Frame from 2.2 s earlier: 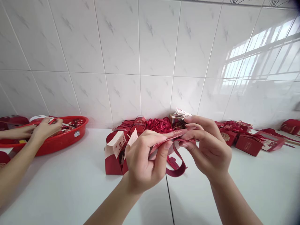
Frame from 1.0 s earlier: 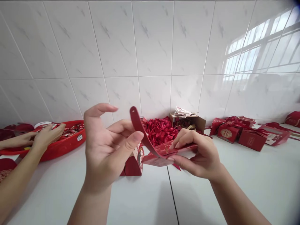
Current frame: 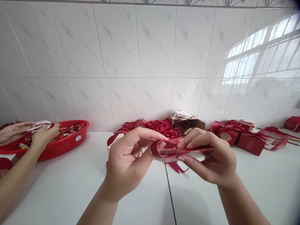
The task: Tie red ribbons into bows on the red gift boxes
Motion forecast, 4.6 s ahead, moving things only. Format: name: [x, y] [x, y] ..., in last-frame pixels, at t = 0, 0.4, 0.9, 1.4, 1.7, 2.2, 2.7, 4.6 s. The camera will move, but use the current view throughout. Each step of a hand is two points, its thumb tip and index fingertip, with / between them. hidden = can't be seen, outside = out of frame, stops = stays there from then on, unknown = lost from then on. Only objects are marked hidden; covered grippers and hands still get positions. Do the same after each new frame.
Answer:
red patterned gift box: [180, 150] [182, 150] [183, 151] [179, 146] [177, 147] [177, 147] [180, 143] [224, 140]
red handle strap: [157, 149] [161, 154] [160, 156] [160, 163] [159, 164] [162, 169] [158, 145] hidden
left hand: [162, 144]/[167, 142] [171, 152]/[172, 143] [165, 153]/[175, 151] [162, 159]/[171, 152] [161, 159]/[170, 153] [167, 162]/[171, 147] [166, 147]/[160, 139] [140, 143]/[134, 140]
right hand: [181, 156]/[190, 153] [180, 157]/[190, 156] [179, 162]/[188, 160] [181, 157]/[193, 160] [182, 158]/[192, 163] [184, 158]/[196, 165] [176, 150]/[187, 151] [222, 130]/[224, 125]

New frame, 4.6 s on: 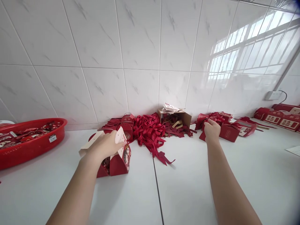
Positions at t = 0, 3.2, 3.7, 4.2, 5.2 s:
cartoon couple gift box: [120, 155] hidden hidden [138, 198] [149, 184]
red handle strap: hidden [177, 124] [168, 113] [167, 162] [164, 153]
right hand: [204, 122]/[206, 118] [180, 118]/[180, 118] [175, 108]/[178, 107] [185, 148]/[182, 152] [176, 150]/[169, 161]

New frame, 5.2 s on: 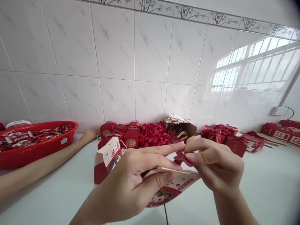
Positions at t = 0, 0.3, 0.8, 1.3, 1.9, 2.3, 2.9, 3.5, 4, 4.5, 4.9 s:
cartoon couple gift box: [170, 186] [140, 174] [163, 154] [167, 155] [173, 154] [166, 173] [180, 161] [170, 163] [178, 154] [179, 154] [161, 162]
red handle strap: [182, 159] [188, 138] [171, 154] [175, 156] [176, 146] [152, 169] [161, 168] [174, 184] [181, 174] [178, 180] [163, 141]
left hand: [170, 175]/[184, 178] [146, 141]/[152, 137] [163, 149]/[174, 141] [166, 152]/[176, 144] [149, 146]/[146, 140] [156, 153]/[159, 128] [165, 155]/[182, 155] [168, 179]/[176, 159] [164, 158]/[178, 162] [163, 161]/[176, 165] [160, 144]/[151, 127]
right hand: [191, 157]/[189, 166] [205, 141]/[209, 140] [183, 151]/[172, 154] [183, 147]/[177, 146] [178, 148]/[191, 144] [162, 181]/[172, 175] [173, 166]/[183, 163] [178, 169]/[189, 163] [177, 163]/[173, 143] [176, 163]/[182, 162] [163, 149]/[171, 151]

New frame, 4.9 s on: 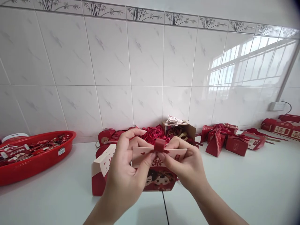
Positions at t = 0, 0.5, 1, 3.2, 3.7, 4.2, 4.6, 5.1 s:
cartoon couple gift box: [159, 169] [178, 158] [205, 146] [205, 141] stops
red handle strap: [160, 146] [175, 135] hidden [206, 135] stops
cartoon couple gift box: [102, 170] [102, 170] hidden hidden hidden hidden [176, 213] [172, 212]
gold handle strap: hidden hidden hidden [183, 136] [183, 132] [192, 159] [197, 191] [197, 192]
left hand: [155, 151]/[145, 134] [143, 141]/[134, 128] unknown
right hand: [159, 156]/[167, 157] [183, 143]/[184, 146] [208, 136]/[213, 135] [178, 140]/[180, 139] [180, 135]/[180, 135] [181, 130]/[180, 129] [191, 167]/[184, 176] [192, 167]/[186, 173]

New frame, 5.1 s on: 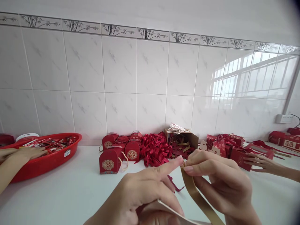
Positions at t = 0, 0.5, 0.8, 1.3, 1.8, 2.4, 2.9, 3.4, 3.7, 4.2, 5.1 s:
cartoon couple gift box: [174, 213] [170, 212] [151, 190] [161, 181] [166, 190] [170, 196] [160, 183] [173, 179] [174, 175] [169, 172] [167, 169]
gold handle strap: [197, 195] [195, 198] [203, 171] [176, 196] [189, 144] [152, 147] [148, 166] [148, 177] [148, 175] [150, 169] [149, 188]
right hand: [193, 173]/[187, 176] [192, 170]/[184, 178] [206, 155]/[205, 156] [174, 165]/[171, 168] [166, 152]/[171, 150] [156, 167]/[160, 164] [162, 178]/[170, 177] [167, 183]/[176, 185] [167, 182]/[175, 186] [161, 176]/[168, 181] [168, 180]/[177, 192]

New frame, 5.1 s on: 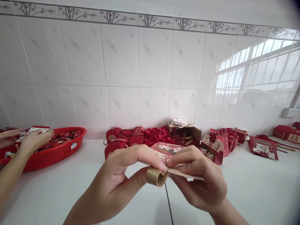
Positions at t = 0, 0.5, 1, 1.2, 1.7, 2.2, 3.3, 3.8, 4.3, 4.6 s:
cartoon couple gift box: [172, 159] [171, 160] [173, 161] [171, 166] [170, 167] [162, 170] hidden [236, 158] stops
gold handle strap: [156, 177] [158, 178] [161, 158] [162, 153] [162, 151] [159, 141] hidden hidden hidden hidden
red box with rope handle: [113, 150] [113, 150] [113, 150] [113, 150] [113, 150] [113, 150] [113, 150] [119, 152] [120, 135] [140, 147]
left hand: [154, 171]/[164, 174] [155, 176]/[170, 160] [162, 157]/[162, 146] [162, 154]/[160, 144] [162, 152]/[155, 141] [159, 145]/[146, 143] [121, 135]/[109, 124] [127, 145]/[110, 140] [121, 129]/[99, 122] [139, 142]/[128, 131]
right hand: [174, 169]/[184, 180] [175, 171]/[185, 182] [174, 160]/[184, 164] [170, 161]/[182, 163] [170, 159]/[182, 164] [161, 152]/[171, 152] unknown

